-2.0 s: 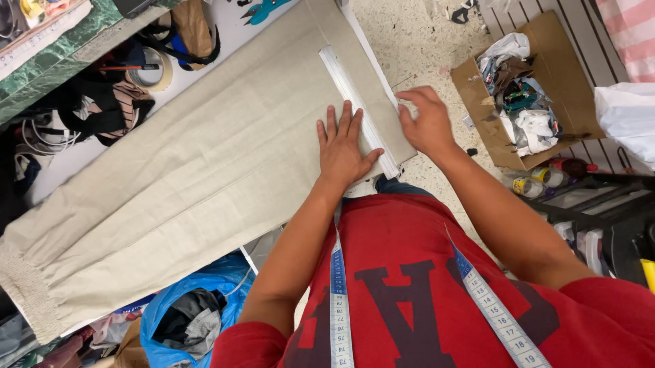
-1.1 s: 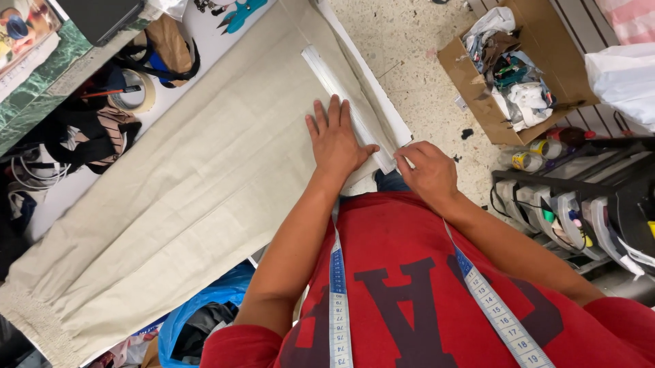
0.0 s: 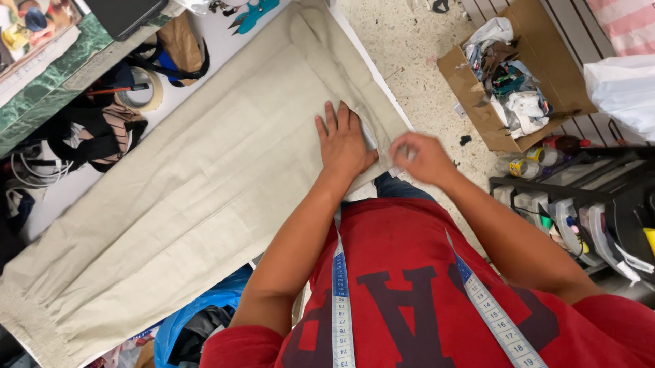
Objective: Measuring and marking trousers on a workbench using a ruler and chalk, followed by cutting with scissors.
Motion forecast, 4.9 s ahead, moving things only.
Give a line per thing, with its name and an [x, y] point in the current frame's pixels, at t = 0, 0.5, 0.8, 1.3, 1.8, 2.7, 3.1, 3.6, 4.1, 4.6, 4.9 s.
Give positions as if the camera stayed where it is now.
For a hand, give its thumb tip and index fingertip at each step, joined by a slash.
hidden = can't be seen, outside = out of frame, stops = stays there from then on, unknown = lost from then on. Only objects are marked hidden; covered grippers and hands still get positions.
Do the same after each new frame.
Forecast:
beige trousers: [210, 186] [203, 189] [201, 188] [195, 184] [196, 187] [201, 184] [212, 180] [214, 184] [209, 190] stops
white tailor's chalk: [409, 153] [387, 126] [374, 109] hidden hidden [378, 109] [425, 171] [378, 113] [388, 128] [399, 139] [417, 180]
left hand: [377, 154]/[351, 110] [377, 154]/[348, 109] [375, 155]/[348, 109] [377, 153]/[346, 96] [380, 136]/[353, 85] [381, 152]/[350, 97] stops
right hand: [395, 159]/[390, 153] [366, 117]/[380, 101] [364, 114]/[361, 118] [368, 130]/[354, 120] [364, 128]/[371, 121] [375, 112]/[374, 104] [424, 176]/[421, 169] [381, 115]/[378, 103] [387, 130]/[384, 122] [403, 143]/[399, 132] [418, 182]/[412, 176]

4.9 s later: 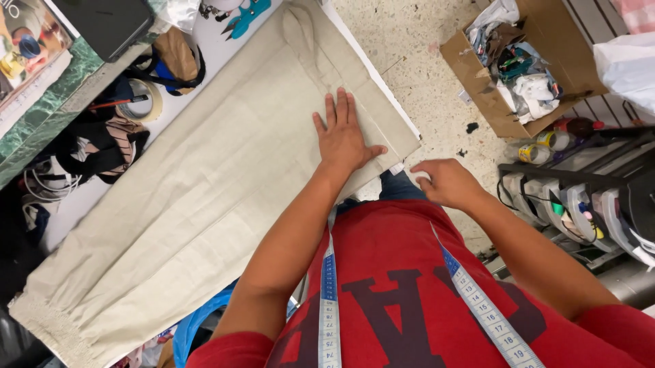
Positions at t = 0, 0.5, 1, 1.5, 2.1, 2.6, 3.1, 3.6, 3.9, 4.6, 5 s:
beige trousers: [210, 199] [209, 202] [201, 200] [201, 196] [188, 204] [192, 206] [196, 209] stops
left hand: [384, 150]/[350, 98] [383, 152]/[349, 97] [381, 150]/[350, 98] [383, 151]/[347, 97] [392, 138]/[358, 82] [405, 138]/[362, 90] [373, 149]/[373, 139] [395, 129]/[356, 86] [380, 169]/[354, 97] [387, 144]/[357, 101] [374, 156]/[371, 148]
right hand: [421, 179]/[415, 173] [378, 122]/[392, 99] [388, 124]/[364, 106] [380, 125]/[363, 116] [372, 132]/[370, 116] [372, 136]/[363, 119] [373, 134]/[350, 120] [374, 138]/[365, 120] [375, 138]/[364, 120] [374, 136]/[352, 116] [372, 136]/[347, 118]

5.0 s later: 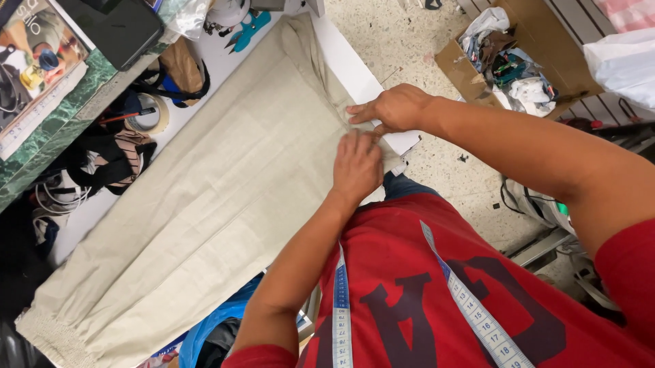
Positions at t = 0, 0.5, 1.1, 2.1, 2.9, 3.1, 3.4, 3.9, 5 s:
beige trousers: [210, 217] [211, 213] [209, 214] [215, 217] [218, 204] [217, 197] [220, 189] [222, 191] [219, 204]
white tailor's chalk: hidden hidden hidden hidden [370, 95] [364, 90] [368, 89] [376, 88] [433, 111]
left hand: [379, 157]/[376, 150] [406, 168]/[395, 166] [405, 159]/[403, 158] [407, 167]/[354, 107] [405, 163]/[354, 107] [404, 162]/[352, 106] [407, 160]/[352, 103] [407, 161]/[353, 104] [371, 114]/[320, 89]
right hand: [376, 138]/[352, 122] [377, 142]/[352, 122] [377, 140]/[353, 123] [377, 141]/[363, 119] [370, 99]/[371, 77] [364, 91]/[362, 88] [408, 147]/[411, 152] [371, 91]/[372, 82] [413, 92]/[416, 95]

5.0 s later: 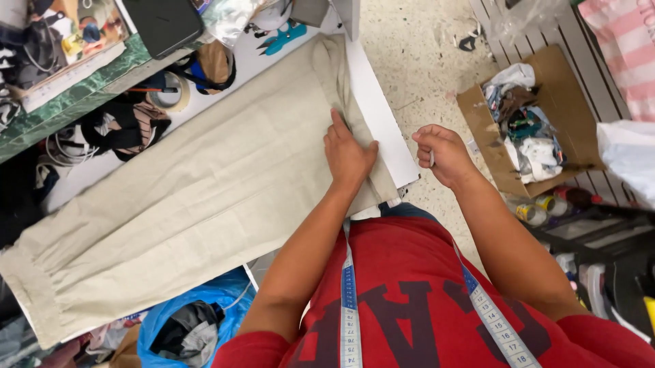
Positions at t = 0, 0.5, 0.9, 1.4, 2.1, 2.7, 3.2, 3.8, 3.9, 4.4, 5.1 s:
beige trousers: [210, 196] [221, 192] [217, 196] [216, 206] [213, 209] [214, 205] [216, 209] [211, 211] [211, 212] [213, 216] [207, 211]
metal ruler: [393, 201] [366, 143] [343, 118] [359, 133] [360, 130] [360, 123] stops
white tailor's chalk: [431, 157] [423, 136] [397, 159] [407, 168] [398, 171] [396, 171] [397, 168] [397, 165] [397, 164] [394, 114] [387, 98]
left hand: [373, 145]/[331, 111] [382, 141]/[365, 112] [347, 109]/[330, 88] [357, 128]/[349, 98] [363, 122]/[351, 99] [357, 113]/[347, 93] [360, 115]/[349, 93] [367, 137]/[348, 93] [368, 137]/[347, 93] [371, 145]/[345, 93] [370, 151]/[343, 93]
right hand: [416, 135]/[419, 138] [419, 146]/[406, 131] [392, 180]/[384, 165] [396, 167]/[388, 157] [383, 172]/[385, 162] [380, 174]/[378, 158] [379, 170]/[377, 155] [376, 172]/[385, 147] [377, 171]/[386, 147] [375, 123]/[391, 108] [367, 110]/[385, 95]

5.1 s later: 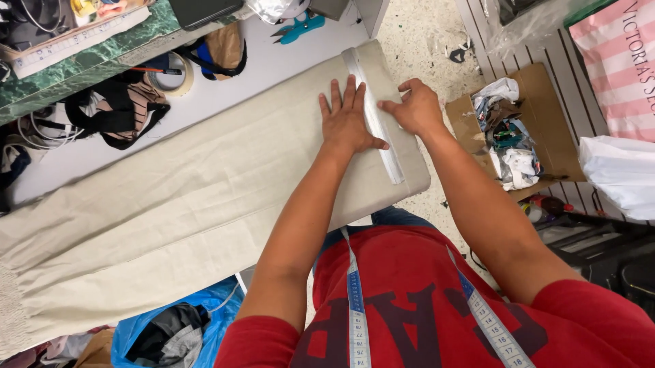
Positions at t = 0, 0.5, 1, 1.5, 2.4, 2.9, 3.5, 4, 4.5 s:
white tailor's chalk: [403, 95] [402, 106] [402, 117] [401, 128] [413, 142] hidden hidden hidden hidden
left hand: [386, 147]/[361, 87] [384, 148]/[360, 87] [386, 149]/[360, 84] [386, 148]/[361, 86] [385, 146]/[360, 85] [382, 147]/[357, 87] [392, 142]/[377, 85] [412, 148]/[409, 71] [387, 142]/[356, 70]
right hand: [383, 106]/[400, 92] [393, 113]/[397, 106] [378, 94]/[384, 88] [386, 110]/[391, 90] [395, 131]/[378, 122] [386, 133]/[371, 125] [377, 136]/[381, 130] [376, 134]/[376, 129] [381, 134]/[368, 127]

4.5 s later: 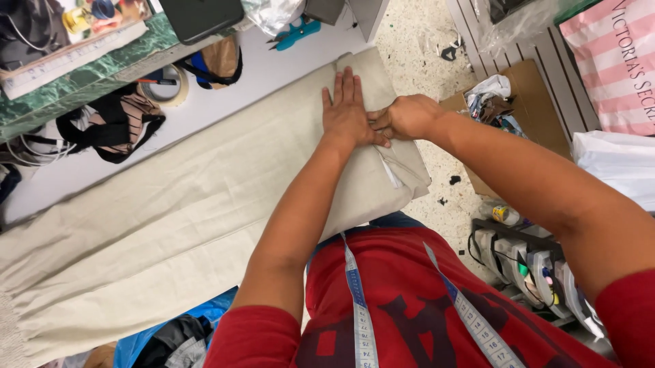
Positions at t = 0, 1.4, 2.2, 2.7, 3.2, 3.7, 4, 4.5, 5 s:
beige trousers: [213, 210] [217, 205] [219, 198] [219, 202] [214, 209] [213, 211] [215, 207] [218, 204] [210, 205]
white tailor's chalk: hidden hidden [373, 71] [377, 88] [384, 96] [391, 103] [395, 107] hidden hidden
left hand: [389, 147]/[355, 75] [385, 148]/[356, 76] [387, 145]/[356, 73] [383, 146]/[355, 73] [387, 147]/[355, 77] [385, 146]/[354, 77] [386, 148]/[356, 75] [388, 145]/[357, 74] [396, 139]/[379, 88]
right hand: [382, 139]/[368, 132] [365, 56]/[366, 49] [375, 72]/[372, 63] [380, 92]/[377, 83] [383, 94]/[397, 84] [368, 115]/[373, 113] [396, 117]/[382, 101] [388, 128]/[377, 114] [383, 130]/[392, 121]

